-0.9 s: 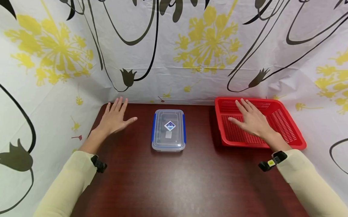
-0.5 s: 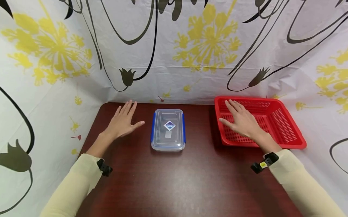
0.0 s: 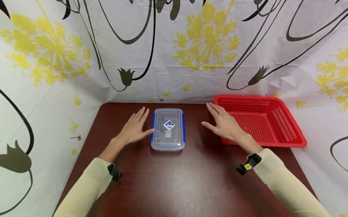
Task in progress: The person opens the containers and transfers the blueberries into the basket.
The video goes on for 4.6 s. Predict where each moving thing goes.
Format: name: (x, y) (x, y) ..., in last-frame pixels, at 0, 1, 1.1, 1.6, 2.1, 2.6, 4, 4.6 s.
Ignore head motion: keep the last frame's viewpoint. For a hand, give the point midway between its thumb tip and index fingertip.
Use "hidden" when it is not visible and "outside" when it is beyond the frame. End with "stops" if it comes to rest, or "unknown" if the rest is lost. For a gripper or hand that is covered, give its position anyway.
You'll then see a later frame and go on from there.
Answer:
left hand: (154, 119) (167, 127) (167, 127) (167, 128) (167, 128) (168, 128) (165, 125) (155, 122)
right hand: (208, 114) (188, 124) (188, 125) (186, 126) (186, 127) (187, 127) (178, 128) (176, 130)

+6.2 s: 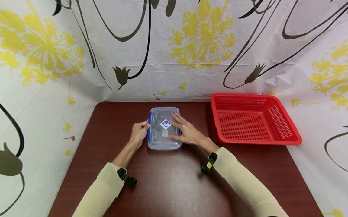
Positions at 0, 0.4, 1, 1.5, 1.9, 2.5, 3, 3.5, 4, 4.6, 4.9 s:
clear plastic lid with diamond label: (165, 128) (165, 128) (165, 128) (165, 128) (165, 128) (165, 128) (165, 127) (166, 128) (165, 127) (163, 124) (158, 122)

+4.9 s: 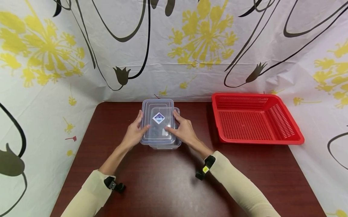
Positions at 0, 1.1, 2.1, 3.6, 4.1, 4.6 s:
clear plastic lid with diamond label: (158, 122) (123, 126) (119, 137) stops
left hand: (149, 118) (115, 123) (112, 133) (113, 128) (126, 127) (142, 128)
right hand: (172, 119) (138, 123) (132, 135) (123, 146) (139, 146) (162, 133)

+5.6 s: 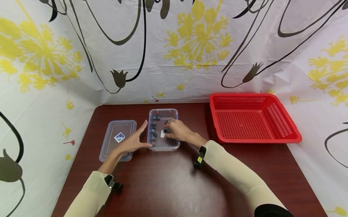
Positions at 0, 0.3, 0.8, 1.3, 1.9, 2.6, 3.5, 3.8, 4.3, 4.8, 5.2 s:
blueberry: (165, 131) (165, 131) (165, 131) (165, 131) (162, 129) (164, 125) (196, 113) (210, 110) (223, 111) (226, 116) (226, 118)
right hand: (167, 131) (167, 132) (167, 132) (167, 132) (164, 130) (166, 125) (199, 115) (214, 112) (226, 112) (228, 118) (229, 119)

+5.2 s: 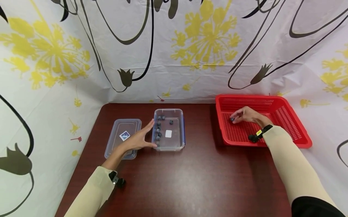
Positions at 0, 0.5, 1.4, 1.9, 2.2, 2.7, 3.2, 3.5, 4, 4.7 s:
right hand: (235, 121) (236, 122) (237, 114) (226, 107) (213, 105) (187, 111) (176, 116) (175, 117) (174, 120) (175, 123)

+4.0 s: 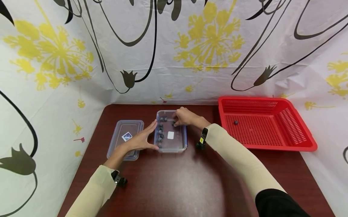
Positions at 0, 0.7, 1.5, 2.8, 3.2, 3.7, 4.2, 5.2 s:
blueberry: (173, 124) (174, 124) (174, 122) (175, 123) (178, 119) (190, 119) (213, 114) (240, 114)
right hand: (176, 122) (177, 124) (176, 125) (177, 123) (181, 121) (194, 121) (217, 115) (243, 115)

